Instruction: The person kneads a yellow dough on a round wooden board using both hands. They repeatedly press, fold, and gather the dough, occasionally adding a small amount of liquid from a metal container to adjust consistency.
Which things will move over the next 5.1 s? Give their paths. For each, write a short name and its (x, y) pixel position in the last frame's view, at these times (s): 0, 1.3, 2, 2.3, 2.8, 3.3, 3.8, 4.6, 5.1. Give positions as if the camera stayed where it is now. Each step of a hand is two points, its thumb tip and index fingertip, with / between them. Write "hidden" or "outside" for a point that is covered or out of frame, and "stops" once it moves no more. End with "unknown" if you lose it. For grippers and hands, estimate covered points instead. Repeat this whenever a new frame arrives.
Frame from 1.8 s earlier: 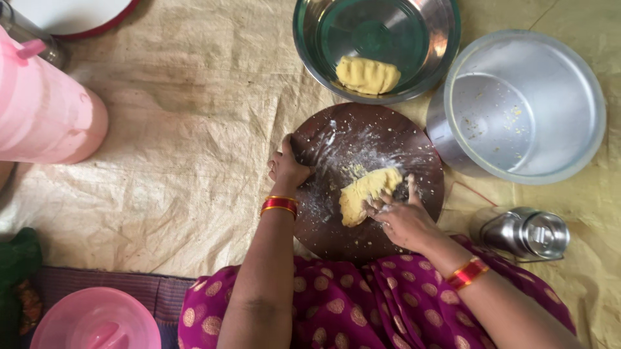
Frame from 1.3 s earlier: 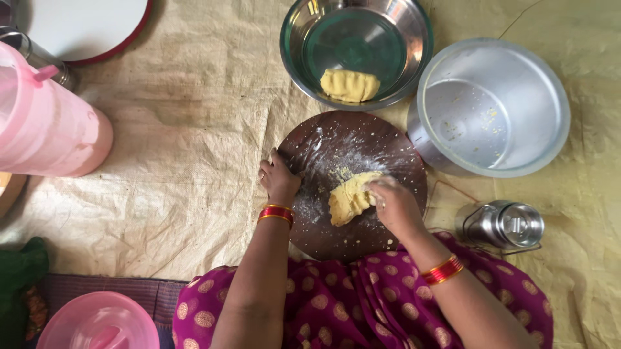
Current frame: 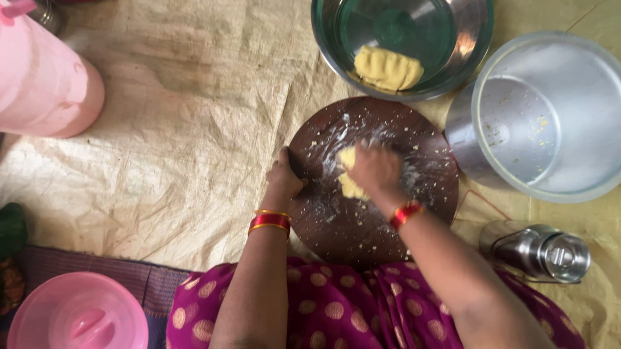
yellow dough lump: (353, 174) (353, 187) (408, 132) (377, 124) (313, 137) (299, 160) (362, 162) (425, 198) (406, 216)
left hand: (306, 184)/(282, 147) (305, 172)/(286, 141) (300, 150)/(296, 153) (295, 157)/(291, 140) (293, 159)/(269, 115) (259, 125)/(246, 131) (306, 162)/(286, 152) (304, 158)/(279, 154) (305, 150)/(300, 149)
right hand: (342, 168)/(365, 154) (348, 191)/(344, 178) (401, 130)/(421, 117) (371, 127)/(391, 106) (315, 143)/(319, 123) (313, 164)/(312, 147) (358, 168)/(374, 145) (410, 208)/(439, 178) (397, 230)/(414, 192)

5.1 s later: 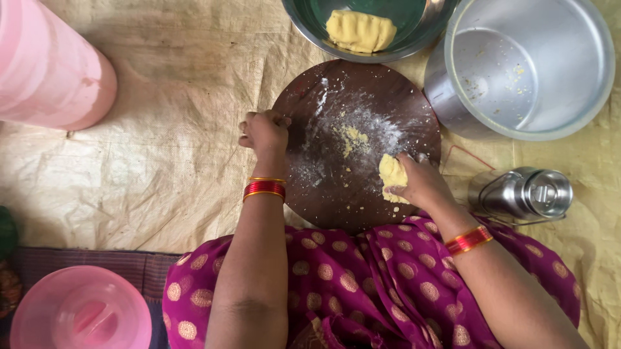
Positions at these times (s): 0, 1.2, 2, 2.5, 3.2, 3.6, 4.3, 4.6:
yellow dough lump: (394, 177) (389, 152) (388, 191) (393, 175) (355, 197) (328, 192) (373, 127) (383, 135)
left hand: (288, 123)/(283, 122) (438, 235)/(431, 237) (282, 153)/(251, 129) (281, 162)/(258, 138) (284, 159)/(263, 136) (286, 159)/(260, 133) (285, 140)/(265, 134) (285, 139)/(264, 134)
right hand: (387, 191)/(400, 153) (381, 164)/(397, 125) (402, 208)/(399, 175) (395, 198)/(409, 165) (363, 219)/(363, 182) (342, 207)/(331, 175) (367, 153)/(382, 108) (387, 140)/(394, 103)

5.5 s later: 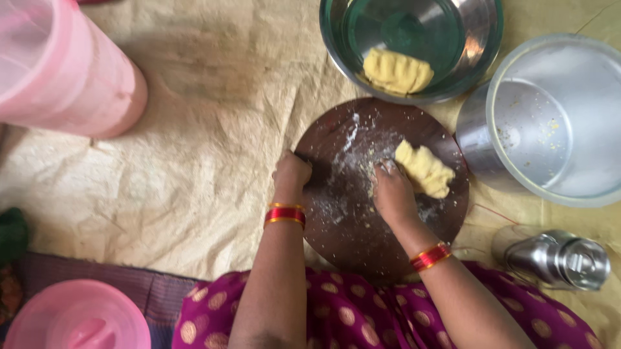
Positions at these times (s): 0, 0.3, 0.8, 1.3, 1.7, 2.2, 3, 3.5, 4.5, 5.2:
yellow dough lump: (424, 169) (424, 169) (419, 174) (424, 175) (414, 180) (386, 193) (387, 177) (392, 191) (360, 181) (375, 201)
right hand: (376, 185)/(375, 164) (372, 195)/(372, 178) (432, 198)/(415, 180) (394, 197)/(390, 193) (422, 201)/(421, 179) (383, 213)/(372, 187) (383, 202)/(379, 172) (415, 179)/(419, 167) (353, 195)/(357, 159) (352, 220)/(395, 180)

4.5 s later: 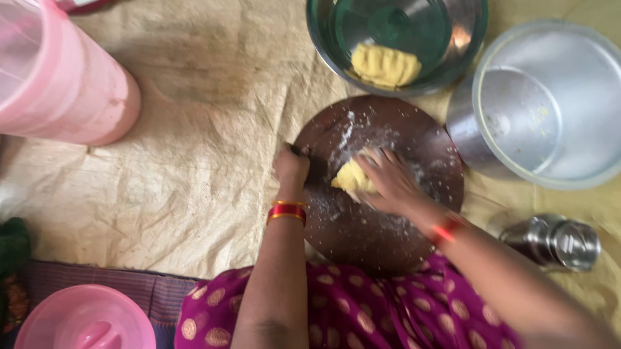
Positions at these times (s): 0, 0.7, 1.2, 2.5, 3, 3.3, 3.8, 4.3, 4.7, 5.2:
yellow dough lump: (354, 176) (370, 195) (362, 173) (362, 200) (371, 196) (362, 200) (378, 195) stops
steel canister lid: (576, 245) (576, 245) (576, 245) (576, 245) (576, 245) (576, 245) (576, 245) (594, 244) (504, 251) (389, 127)
left hand: (306, 151)/(294, 152) (306, 150)/(295, 150) (306, 150)/(293, 151) (306, 149)/(291, 150) (306, 147)/(292, 149) (303, 150)/(282, 148) (301, 135)/(299, 132) (312, 132)/(303, 134) (502, 234)/(494, 237) (386, 139)/(384, 126)
right hand: (348, 190)/(350, 155) (348, 215)/(388, 174) (343, 157)/(367, 152) (374, 195)/(376, 173) (362, 214)/(363, 188) (378, 199)/(377, 188) (583, 220)/(585, 235) (577, 248)/(584, 251) (515, 260)/(497, 245) (568, 237)/(575, 229)

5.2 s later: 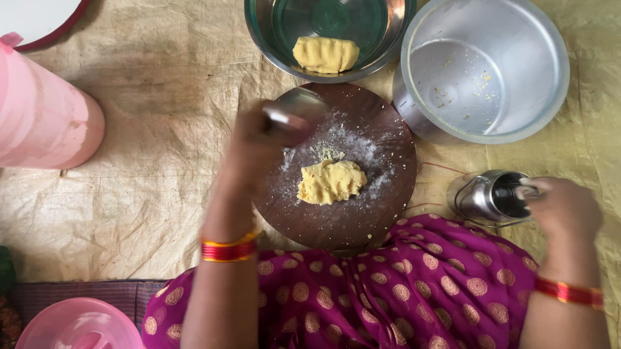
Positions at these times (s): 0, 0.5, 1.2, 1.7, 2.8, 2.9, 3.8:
steel canister lid: (296, 114) (221, 112) (231, 113) (233, 115) (226, 112) (225, 112) (210, 112)
small steel ladle: (525, 192) hidden hidden (530, 185) (543, 191) (547, 196) (332, 177)
left hand: (298, 126)/(298, 115) (204, 103)/(214, 103) (218, 101)/(228, 105) (219, 102)/(230, 105) (212, 99)/(223, 101) (212, 100)/(221, 101) (178, 99)/(204, 104)
right hand: (522, 192)/(528, 184) (527, 186)/(524, 189) (527, 194)/(521, 195) (533, 189)/(540, 185) (563, 213)/(574, 219) (570, 207)/(578, 218) (346, 190)/(351, 186)

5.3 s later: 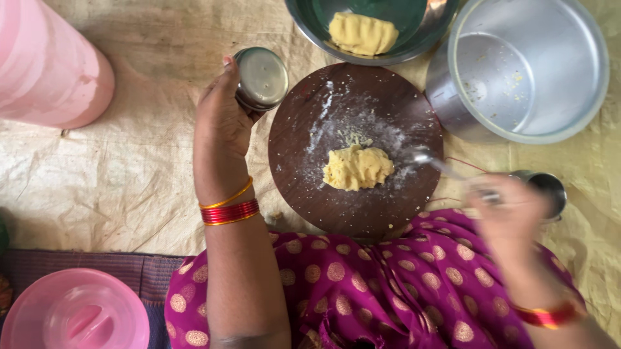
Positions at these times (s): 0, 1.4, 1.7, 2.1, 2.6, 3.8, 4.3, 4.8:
yellow dough lump: (357, 168) (357, 168) (357, 168) (357, 168) (357, 168) (346, 167) (348, 154) (349, 158)
steel canister lid: (259, 80) (425, 131) (447, 175) (456, 212) (551, 188) (537, 200) stops
left hand: (226, 57)/(251, 68) (396, 113)/(409, 121) (424, 142)/(434, 155) (442, 181)/(449, 195) (377, 129)/(347, 103) (293, 136)/(266, 120) (290, 142)/(267, 118) (291, 142)/(268, 123)
right hand: (472, 195)/(476, 188) (525, 171)/(509, 162) (496, 167)/(468, 163) (474, 217)/(446, 197) (551, 199)/(549, 188) (328, 203)/(322, 160) (311, 156)/(325, 142) (343, 194)/(332, 167)

